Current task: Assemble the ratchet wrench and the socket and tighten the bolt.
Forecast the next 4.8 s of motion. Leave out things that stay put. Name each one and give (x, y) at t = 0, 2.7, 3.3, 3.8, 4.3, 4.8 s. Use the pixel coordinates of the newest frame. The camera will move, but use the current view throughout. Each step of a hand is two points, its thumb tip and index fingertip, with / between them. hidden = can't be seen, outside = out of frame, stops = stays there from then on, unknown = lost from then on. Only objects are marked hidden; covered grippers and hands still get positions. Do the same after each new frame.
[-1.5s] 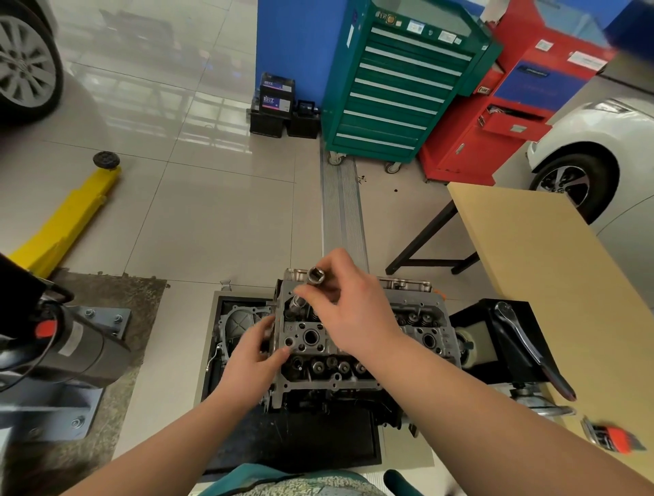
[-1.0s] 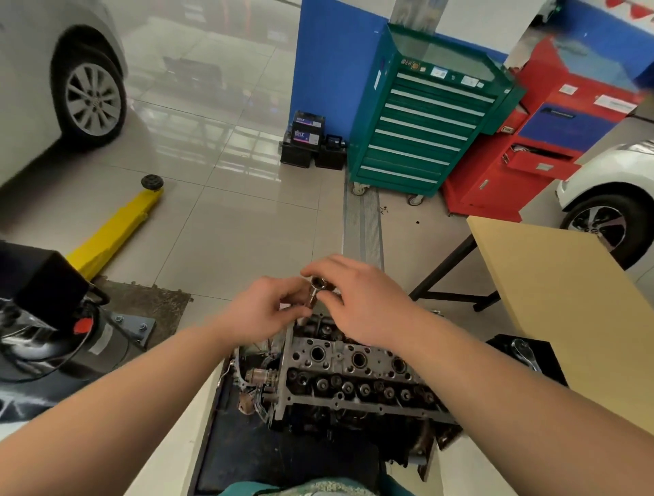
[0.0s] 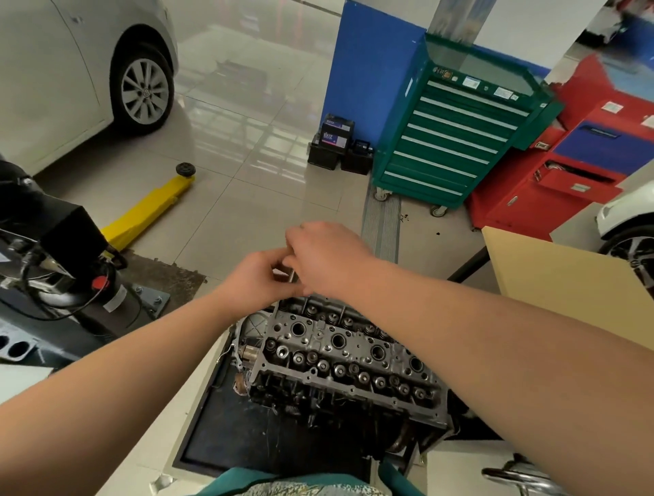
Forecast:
chrome socket with extension bar: (292, 275) (296, 262) (302, 264) (300, 260) (299, 255) (294, 266)
left hand: (303, 289)/(301, 278) (303, 276)/(307, 283) (293, 282)/(298, 287) (304, 277)/(307, 284) (309, 285)/(302, 289) (299, 280)/(297, 282)
right hand: (287, 253)/(296, 247) (285, 257)/(289, 250) (282, 251)/(308, 258) (290, 267)/(294, 260) (288, 253)/(294, 249) (285, 259)/(300, 253)

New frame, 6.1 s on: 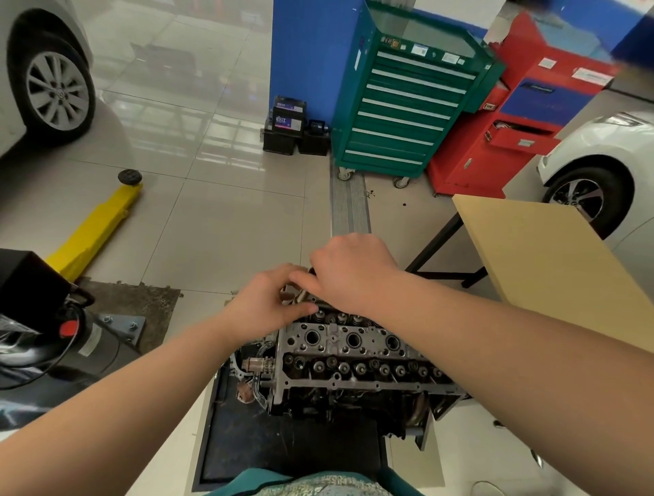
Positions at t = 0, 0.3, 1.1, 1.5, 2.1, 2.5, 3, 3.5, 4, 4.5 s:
left hand: (315, 303)/(316, 291) (305, 299)/(313, 296) (299, 301)/(295, 299) (300, 302)/(304, 293) (313, 307)/(307, 291) (308, 303)/(307, 292) (305, 299)/(306, 298) (308, 302)/(296, 303) (302, 302)/(310, 299) (306, 303)/(299, 303)
right hand: (291, 269)/(331, 277) (302, 281)/(312, 273) (301, 285)/(305, 271) (301, 289)/(299, 273) (288, 273)/(312, 266) (288, 278)/(319, 277) (286, 292)/(308, 270) (301, 291)/(304, 276) (303, 282)/(309, 270) (299, 285)/(309, 275)

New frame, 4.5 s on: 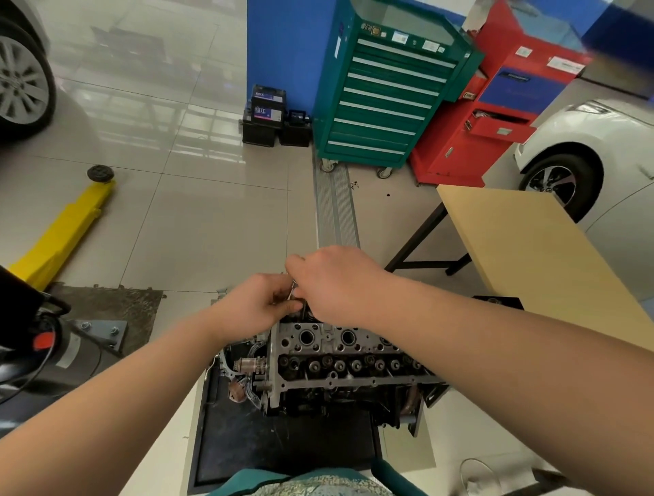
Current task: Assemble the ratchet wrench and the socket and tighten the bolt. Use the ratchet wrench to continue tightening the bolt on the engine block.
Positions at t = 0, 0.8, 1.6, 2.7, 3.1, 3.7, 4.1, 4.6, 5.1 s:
chrome socket with extension bar: (292, 290) (290, 287) (329, 259) (464, 284) (461, 288) (459, 293) (458, 291) (468, 294) (468, 300)
ratchet wrench with black and red handle: hidden hidden (551, 340) (554, 343) (532, 339) (529, 336) (617, 336) outside (610, 319)
left hand: (299, 304)/(292, 305) (293, 301)/(283, 300) (333, 278)/(340, 267) (469, 294)/(476, 287) (465, 300)/(470, 292) (465, 305)/(469, 299) (463, 304)/(469, 300) (469, 305)/(477, 301) (472, 307)/(489, 300)
right hand: (294, 288)/(303, 277) (293, 293)/(295, 273) (329, 291)/(346, 237) (533, 348)/(529, 340) (511, 341)/(508, 322) (509, 340)/(504, 319) (537, 288)/(522, 305) (551, 267)/(552, 306) (520, 273)/(526, 309)

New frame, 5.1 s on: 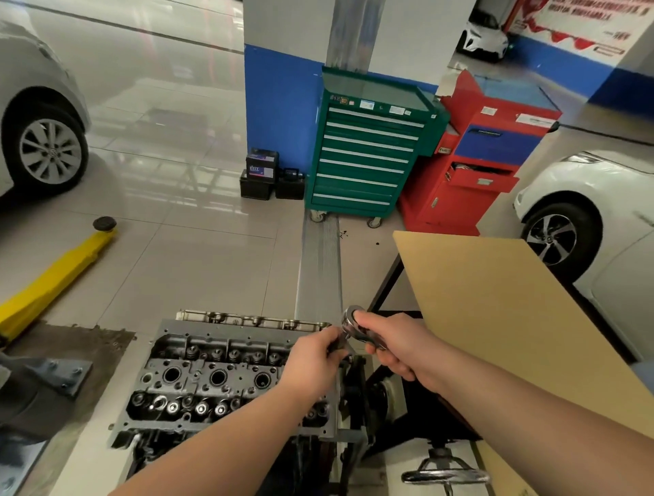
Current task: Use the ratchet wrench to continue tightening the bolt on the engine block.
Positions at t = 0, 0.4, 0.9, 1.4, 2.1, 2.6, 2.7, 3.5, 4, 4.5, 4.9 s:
ratchet wrench with black and red handle: (409, 358) (398, 351) (412, 298) (399, 352) (399, 400) (406, 302) (411, 341) (418, 364) (406, 298) (408, 311) (376, 281)
left hand: (345, 350)/(353, 341) (339, 349)/(356, 343) (342, 350)/(347, 349) (334, 351)/(347, 350) (332, 355)/(345, 359) (358, 334)/(366, 326) (355, 339)/(362, 331) (342, 339)/(345, 337) (342, 342)/(353, 338) (340, 347)/(343, 341) (345, 345)/(361, 335)
right hand: (355, 309)/(365, 349) (349, 313)/(362, 345) (343, 315)/(378, 326) (343, 315)/(364, 349) (335, 348)/(351, 367) (375, 317)/(372, 310) (377, 341)/(381, 326) (374, 349)/(373, 340) (353, 334)/(354, 307) (360, 330)/(349, 324) (353, 328)/(341, 315)

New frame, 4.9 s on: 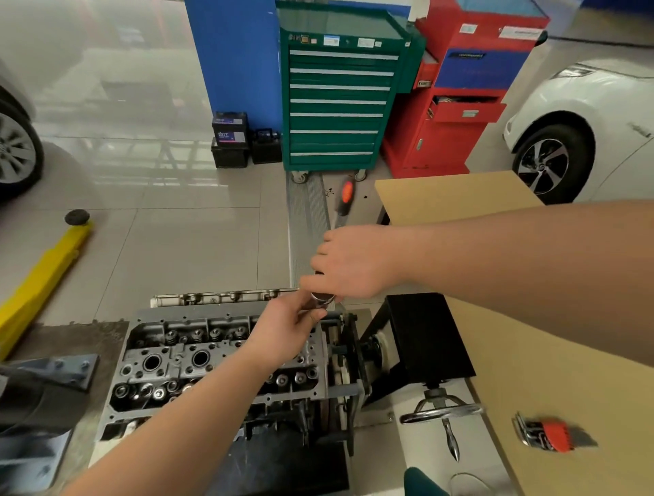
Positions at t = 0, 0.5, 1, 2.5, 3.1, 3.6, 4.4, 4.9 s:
chrome socket with extension bar: hidden hidden hidden (293, 270) (272, 299) (266, 310) (264, 315) hidden
ratchet wrench with black and red handle: (335, 239) (388, 298) (352, 245) (345, 217) (319, 248) (308, 251) (311, 257) (313, 257)
left hand: (322, 309)/(334, 297) (307, 311)/(318, 315) (316, 306)/(325, 304) (287, 294)/(294, 275) (271, 318)/(271, 318) (266, 325)/(258, 327) (280, 317)/(281, 318) (279, 307)/(292, 293)
right hand: (326, 291)/(312, 279) (296, 297)/(315, 280) (311, 306)/(311, 274) (289, 263)/(293, 244) (263, 293)/(268, 275) (260, 299)/(262, 283) (261, 312)/(264, 290) (272, 300)/(274, 274)

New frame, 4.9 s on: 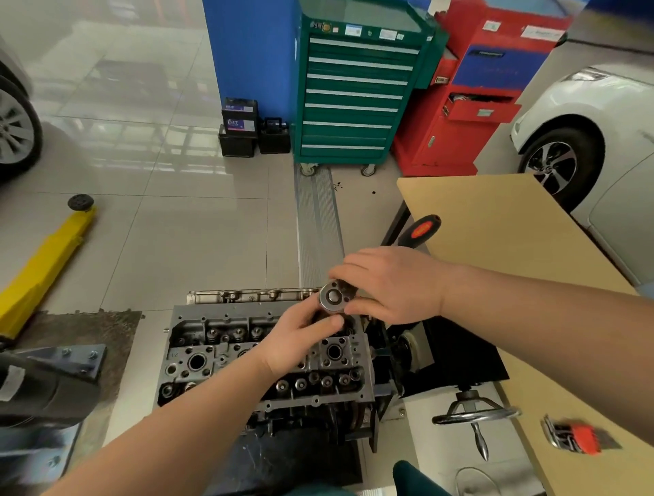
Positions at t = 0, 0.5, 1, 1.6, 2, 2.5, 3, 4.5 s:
chrome socket with extension bar: hidden hidden hidden hidden (311, 315) (280, 295) (271, 308) (263, 315)
ratchet wrench with black and red handle: (381, 262) (392, 274) (357, 246) (375, 250) (368, 246) (349, 243) (331, 260) (323, 264)
left hand: (345, 312)/(353, 297) (326, 290)/(333, 284) (328, 303)/(331, 278) (337, 305)/(338, 303) (319, 321)/(323, 319) (280, 310)/(293, 300) (271, 321)/(271, 317) (286, 322)/(294, 309)
right hand: (342, 305)/(336, 277) (339, 298)/(354, 283) (327, 303)/(308, 274) (339, 314)/(333, 280) (333, 314)/(324, 284) (289, 286)/(295, 266) (261, 301)/(277, 281) (312, 289)/(278, 289)

